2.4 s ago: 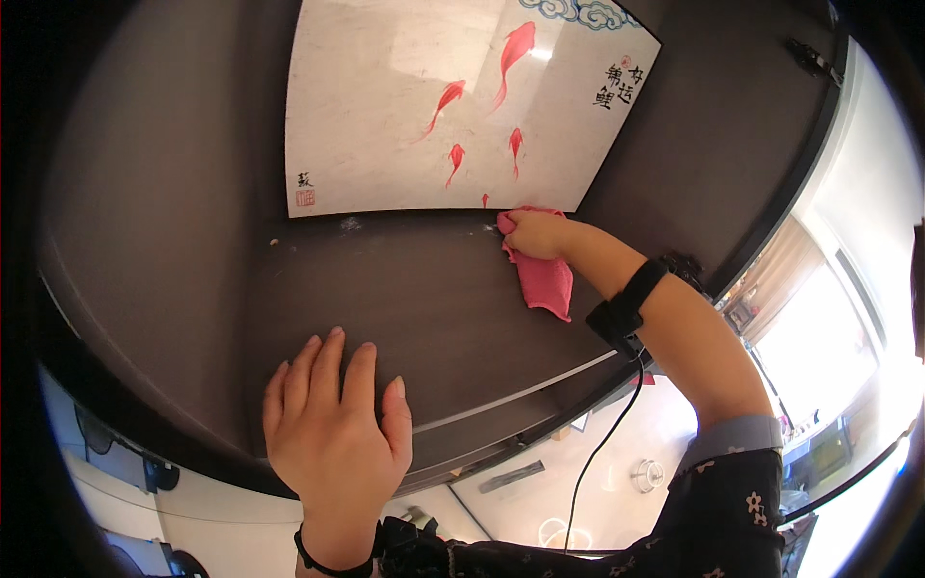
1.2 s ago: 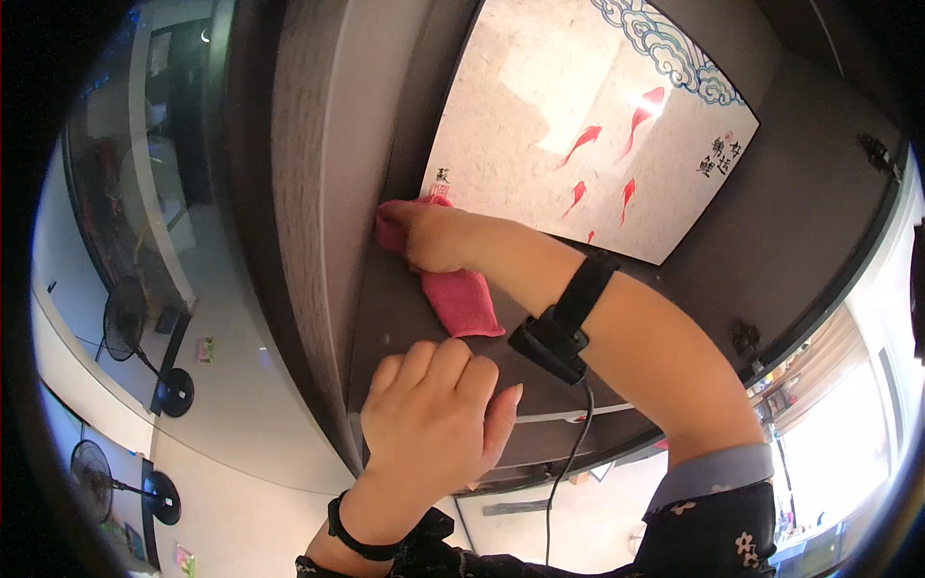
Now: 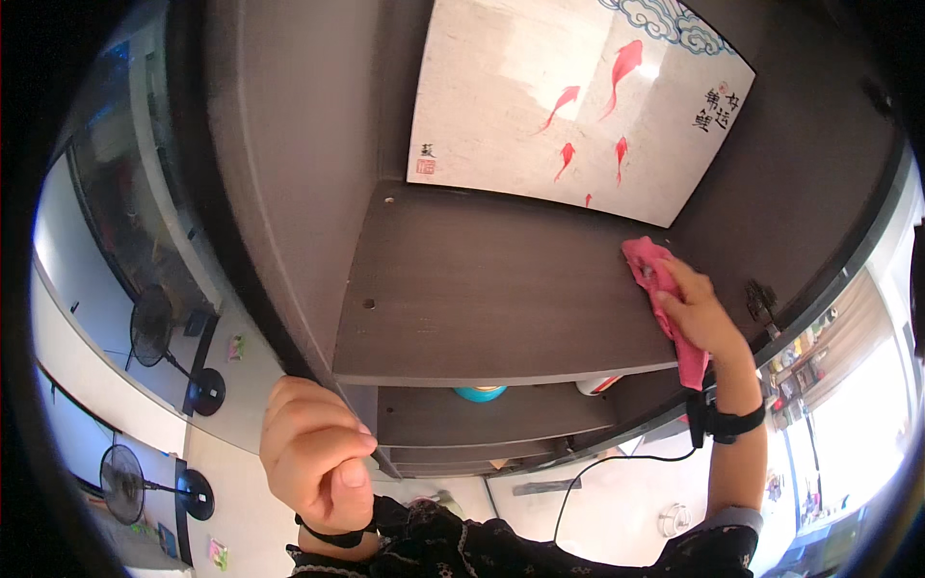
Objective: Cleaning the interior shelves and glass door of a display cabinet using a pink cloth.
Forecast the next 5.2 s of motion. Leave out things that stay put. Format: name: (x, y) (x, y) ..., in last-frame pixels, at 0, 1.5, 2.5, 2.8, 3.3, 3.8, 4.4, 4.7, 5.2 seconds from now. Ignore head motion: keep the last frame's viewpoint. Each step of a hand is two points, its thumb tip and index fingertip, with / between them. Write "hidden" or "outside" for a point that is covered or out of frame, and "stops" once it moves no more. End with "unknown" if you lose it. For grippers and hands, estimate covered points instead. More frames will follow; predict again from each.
pink cloth: (665, 296) (303, 494) (326, 481) (434, 466) (527, 446) (558, 470) (568, 482) (574, 483) (602, 469)
left hand: (371, 461)/(364, 435) (264, 493)/(238, 455) (275, 476)/(270, 468) (398, 475)/(385, 463) (498, 450)/(486, 428) (525, 442)/(537, 427) (530, 456)/(550, 434) (507, 471)/(524, 442) (495, 436)/(539, 444)
right hand: (663, 292)/(661, 253) (297, 454)/(278, 451) (369, 506)/(342, 464) (474, 465)/(471, 430) (568, 444)/(583, 422) (584, 482)/(588, 462) (618, 461)/(631, 458) (627, 468)/(639, 466) (694, 438)/(675, 414)

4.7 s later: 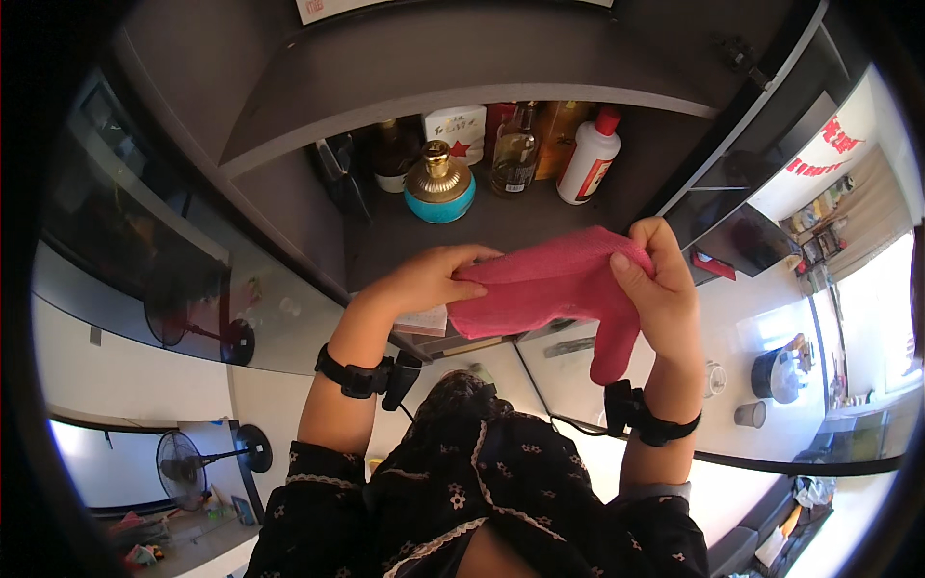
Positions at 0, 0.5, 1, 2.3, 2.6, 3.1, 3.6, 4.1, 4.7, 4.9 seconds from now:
pink cloth: (556, 286) (582, 258) (572, 282) (565, 215) (657, 32) (583, 68) (651, 64) (379, 59) (641, 63) (645, 62)
left hand: (481, 286)/(497, 251) (464, 249)/(523, 258) (447, 268)/(470, 235) (407, 159)/(448, 118) (360, 69)/(375, 47) (386, 59)/(358, 42) (388, 61)/(354, 49) (338, 68)/(345, 34) (351, 69)/(346, 44) (350, 68)/(345, 44)
right hand: (613, 250)/(629, 248) (674, 163)/(639, 139) (705, 242)/(704, 240) (628, 179)/(606, 145) (666, 17)/outside (586, 46)/(577, 31) (665, 67)/(652, 51) (380, 78)/(401, 61) (657, 78)/(638, 49) (660, 67)/(646, 48)

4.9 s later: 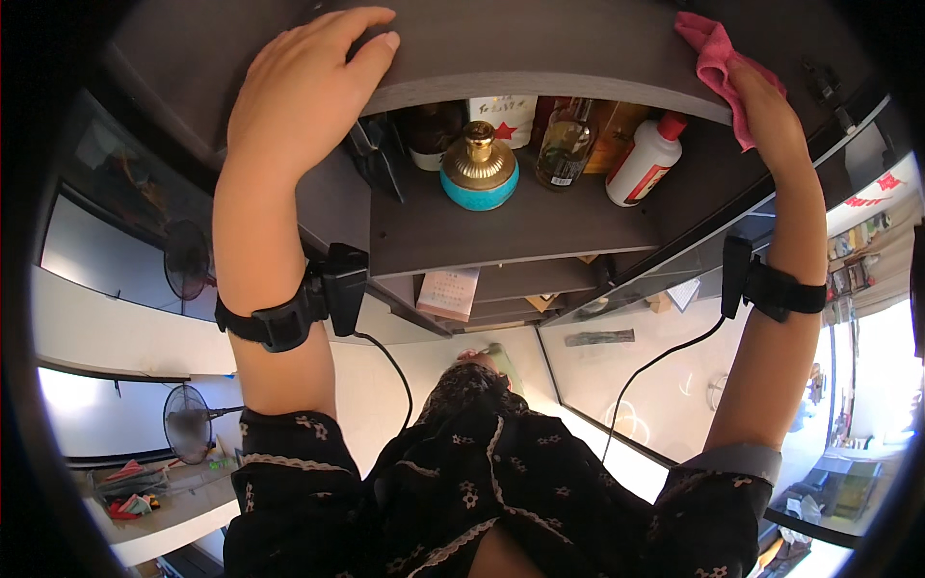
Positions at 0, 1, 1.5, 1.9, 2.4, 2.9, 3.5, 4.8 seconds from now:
pink cloth: (720, 69) (719, 74) (711, 51) (716, 62) (719, 69) (709, 48) (704, 52) (531, 39)
left hand: (383, 36)/(378, 8) (370, 37)/(349, 23) (376, 43)/(352, 26) (373, 41)/(350, 26) (370, 45)/(345, 30) (373, 53)/(349, 36) (389, 55)/(361, 37) (376, 44)/(353, 6)
right hand: (737, 79)/(722, 54) (739, 84)/(721, 54) (707, 36)/(702, 34) (713, 52)/(707, 44) (721, 61)/(711, 49) (710, 37)/(711, 39) (703, 41)/(705, 40) (560, 63)/(531, 29)

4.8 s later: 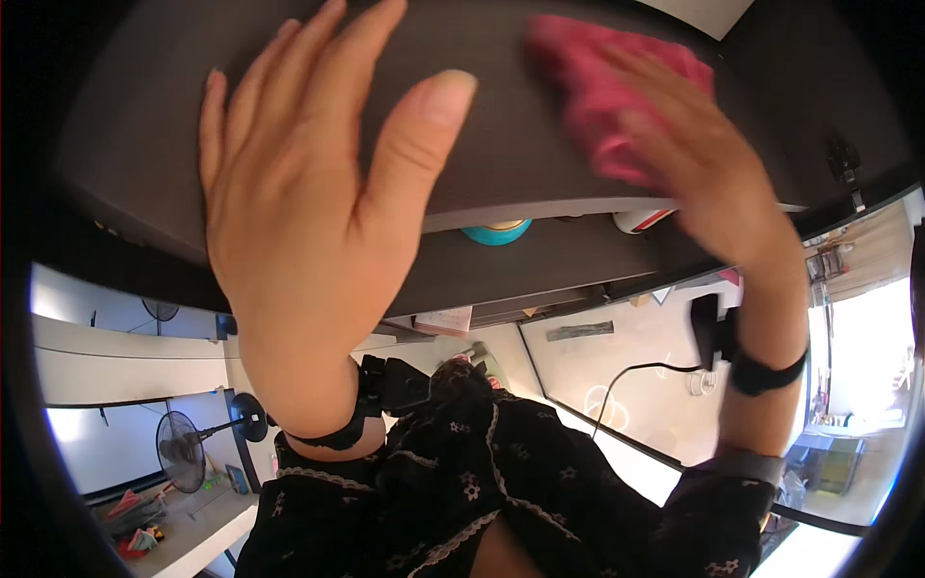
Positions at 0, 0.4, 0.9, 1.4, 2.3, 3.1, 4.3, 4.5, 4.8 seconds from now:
pink cloth: (607, 101) (582, 124) (740, 104) (694, 73) (666, 58) (635, 77) (711, 86) (631, 63) (509, 45)
left hand: (463, 113)/(407, 30) (420, 104)/(382, 44) (479, 118)/(407, 68) (496, 110)/(424, 67) (487, 110)/(416, 61) (494, 144)/(424, 90) (496, 135)/(428, 87) (493, 139)/(422, 86) (492, 145)/(427, 90)
right hand: (637, 138)/(608, 88) (613, 168)/(586, 90) (725, 86)/(722, 77) (657, 36)/(678, 57) (629, 41)/(597, 33) (554, 24)/(574, 8) (622, 26)/(649, 45) (509, 0)/(550, 22) (366, 0)/(421, 23)

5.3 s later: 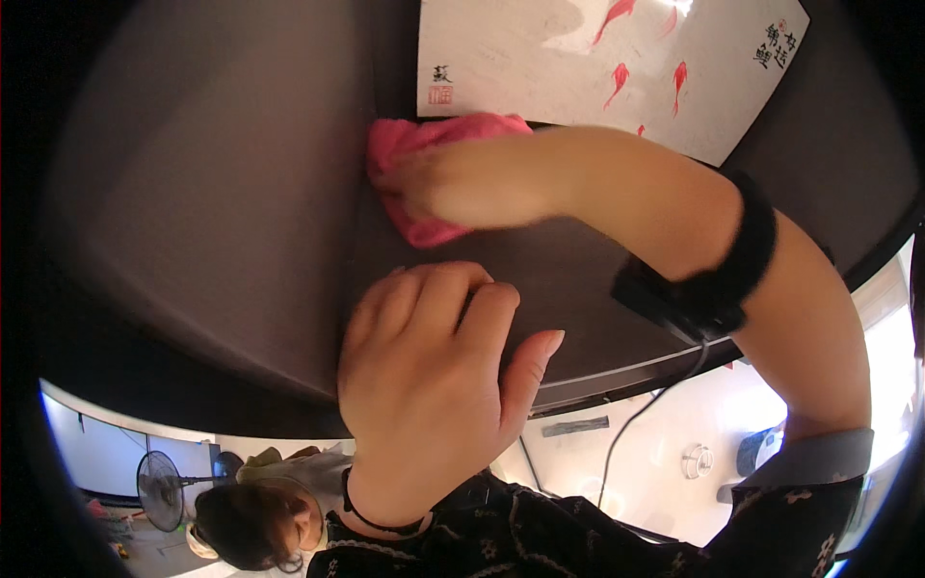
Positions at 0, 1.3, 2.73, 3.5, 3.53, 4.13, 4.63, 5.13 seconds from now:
pink cloth: (426, 162) outside (364, 231) hidden hidden hidden hidden hidden
left hand: (533, 329)/(496, 301) (546, 329)/(519, 302) (534, 332)/(500, 314) (544, 337)/(511, 313) (546, 339)/(513, 313) (537, 327)/(498, 302) (522, 324)/(488, 301) (520, 318)/(490, 293)
right hand: (435, 210)/(440, 204) outside (359, 180)/(345, 87) unknown

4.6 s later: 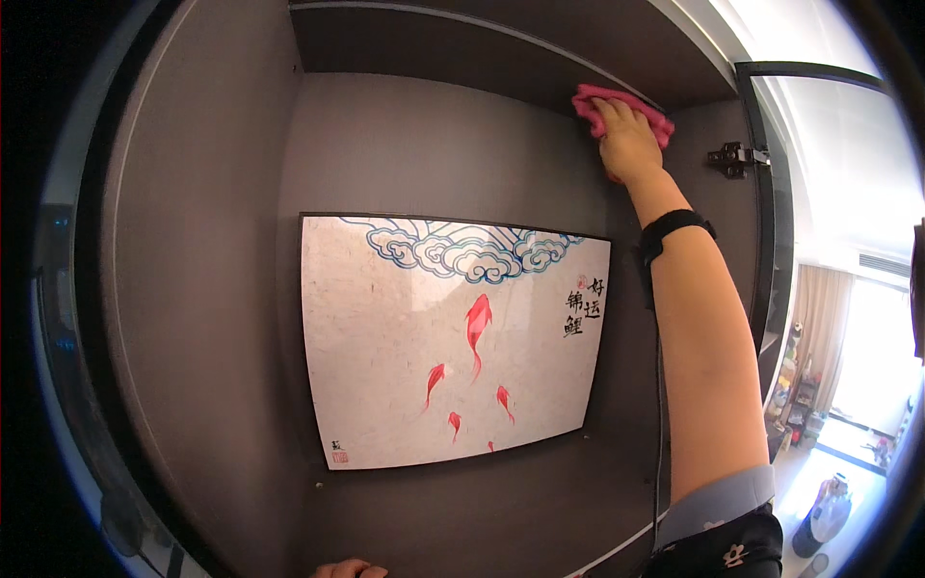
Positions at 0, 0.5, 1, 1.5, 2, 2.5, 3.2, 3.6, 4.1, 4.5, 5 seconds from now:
pink cloth: (622, 113) (559, 69) (451, 81) (647, 221) (600, 280) (346, 295) (346, 356) (412, 313) (426, 421) (507, 314) (559, 309)
right hand: (607, 125)/(596, 99) (562, 51)/(561, 31) (415, 125)/(423, 106) (637, 258)/(633, 247) (602, 266)/(600, 254) (345, 325)/(310, 297) (354, 395)/(323, 373) (423, 342)/(392, 323) (439, 433)/(420, 432) (520, 335)/(499, 301) (563, 321)/(548, 315)

